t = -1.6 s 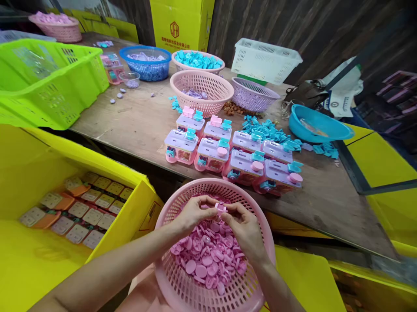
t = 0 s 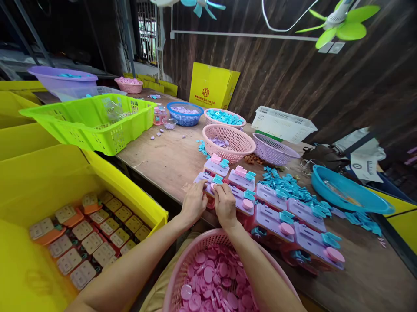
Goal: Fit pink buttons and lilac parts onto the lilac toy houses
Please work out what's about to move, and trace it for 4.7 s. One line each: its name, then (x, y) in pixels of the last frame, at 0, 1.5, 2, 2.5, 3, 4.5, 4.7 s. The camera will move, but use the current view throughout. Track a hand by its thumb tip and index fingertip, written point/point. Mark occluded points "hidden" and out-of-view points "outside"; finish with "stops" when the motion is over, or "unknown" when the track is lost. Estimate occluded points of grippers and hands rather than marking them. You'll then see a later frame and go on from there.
round pink button: hidden (255, 282) (258, 288) (259, 285) (357, 240) (320, 223) (320, 222)
left hand: (203, 195)/(208, 184) (227, 289)/(228, 300) (264, 297)/(246, 285) (268, 304)/(248, 287) (283, 282)/(286, 275) (257, 282)/(259, 283) (232, 276)/(237, 274)
right hand: (215, 188)/(209, 189) (253, 289)/(255, 286) (258, 296)/(256, 286) (258, 295)/(256, 289) (362, 246)/(351, 236) (328, 227)/(314, 223) (363, 243)/(351, 229)

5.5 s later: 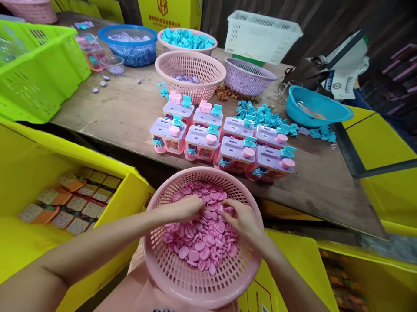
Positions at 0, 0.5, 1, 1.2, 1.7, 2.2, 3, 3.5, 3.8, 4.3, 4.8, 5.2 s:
round pink button: (222, 209) (246, 208) (251, 210) (240, 215) (230, 207) (226, 204) (249, 127) stops
left hand: (196, 213)/(197, 220) (213, 210)/(214, 215) (226, 212)/(227, 215) (230, 208)/(228, 211) (226, 210)/(223, 213) (222, 208)/(222, 213) (217, 206)/(230, 202) (204, 206)/(217, 203) (202, 204)/(218, 202) (193, 203)/(199, 203) (206, 206)/(206, 211) (206, 205)/(205, 208)
right hand: (223, 211)/(219, 206) (245, 209)/(242, 204) (250, 214)/(247, 207) (240, 216)/(236, 209) (234, 207)/(230, 202) (231, 204)/(227, 204) (249, 126)/(248, 126) (248, 128)/(242, 131) (249, 128)/(241, 130) (271, 141)/(265, 132) (225, 212)/(217, 210) (224, 217)/(215, 217)

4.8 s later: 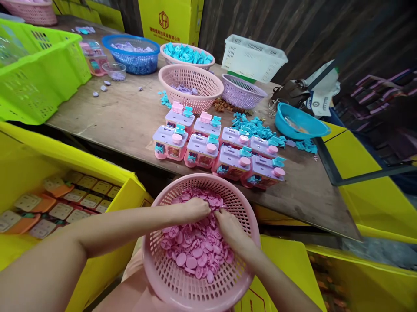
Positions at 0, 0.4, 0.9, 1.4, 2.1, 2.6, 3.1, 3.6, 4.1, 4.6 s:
round pink button: hidden hidden (212, 207) (215, 203) (210, 199) (206, 192) (216, 127) stops
left hand: (204, 212)/(204, 217) (204, 210)/(203, 214) (217, 203)/(215, 205) (213, 199)/(213, 200) (207, 198)/(207, 200) (205, 192)/(208, 192) (194, 192)/(199, 174) (193, 195)/(200, 182) (186, 201)/(195, 194) (191, 210)/(193, 213)
right hand: (222, 218)/(214, 216) (222, 222)/(213, 223) (214, 210)/(211, 208) (215, 206)/(215, 198) (210, 199)/(211, 199) (205, 193)/(206, 195) (218, 128)/(217, 127) (216, 129)/(214, 136) (239, 144)/(234, 135) (208, 218)/(202, 216)

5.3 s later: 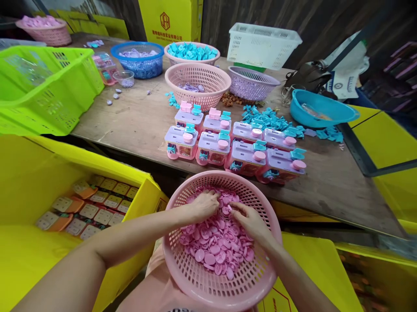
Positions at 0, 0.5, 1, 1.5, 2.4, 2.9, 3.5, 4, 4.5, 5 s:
pink basket of pink buttons: (222, 240) (222, 240) (222, 240) (222, 240) (222, 240) (222, 240) (222, 240) (221, 213) (222, 227) (134, 212)
round pink button: (229, 208) (221, 200) (223, 189) (220, 186) (213, 163) (196, 116) stops
left hand: (214, 205)/(215, 207) (221, 203)/(222, 203) (228, 193)/(230, 194) (224, 187)/(226, 188) (213, 176)/(215, 165) (201, 179)/(205, 168) (204, 180)/(209, 172) (177, 193)/(181, 181) (176, 217)/(182, 215) (61, 195)/(80, 188)
right hand: (231, 210)/(226, 205) (223, 202)/(219, 197) (225, 191)/(221, 185) (223, 187)/(221, 180) (215, 163)/(211, 157) (198, 116)/(195, 117) (199, 118)/(194, 123) (210, 119)/(206, 106) (264, 212)/(259, 207) (232, 197)/(220, 181)

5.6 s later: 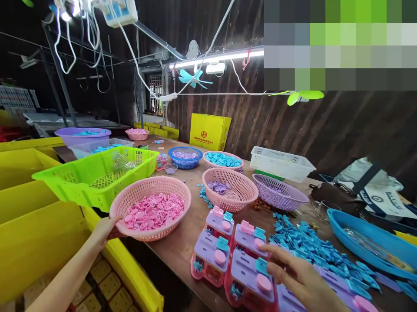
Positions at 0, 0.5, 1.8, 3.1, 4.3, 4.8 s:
pink basket of pink buttons: (151, 208) (156, 197) stops
round lilac part: hidden hidden (250, 220) (241, 233) (246, 237) (246, 237)
round lilac part: hidden hidden hidden hidden (284, 251) (285, 261)
left hand: (127, 218)/(124, 221) (132, 197)/(119, 193) (245, 220)/(245, 220) (236, 237)/(239, 243) (277, 268)/(283, 264) (258, 250)/(270, 239)
right hand: (265, 264)/(255, 252) (233, 191)/(224, 188) (254, 223)/(249, 220) (244, 242)/(246, 249) (291, 269)/(289, 279) (298, 247)/(293, 252)

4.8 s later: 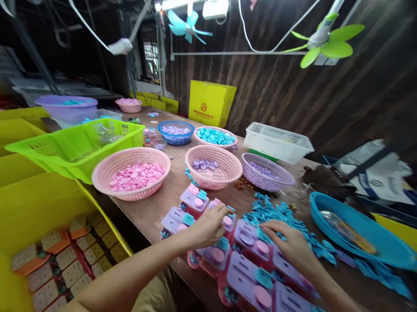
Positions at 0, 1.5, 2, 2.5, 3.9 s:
handful of lilac parts: hidden (209, 164) (215, 160) (210, 164) (149, 232)
right hand: (259, 227)/(255, 230) (209, 170)/(208, 166) (219, 161)/(219, 154) (212, 157)/(215, 159) (173, 223)/(171, 230)

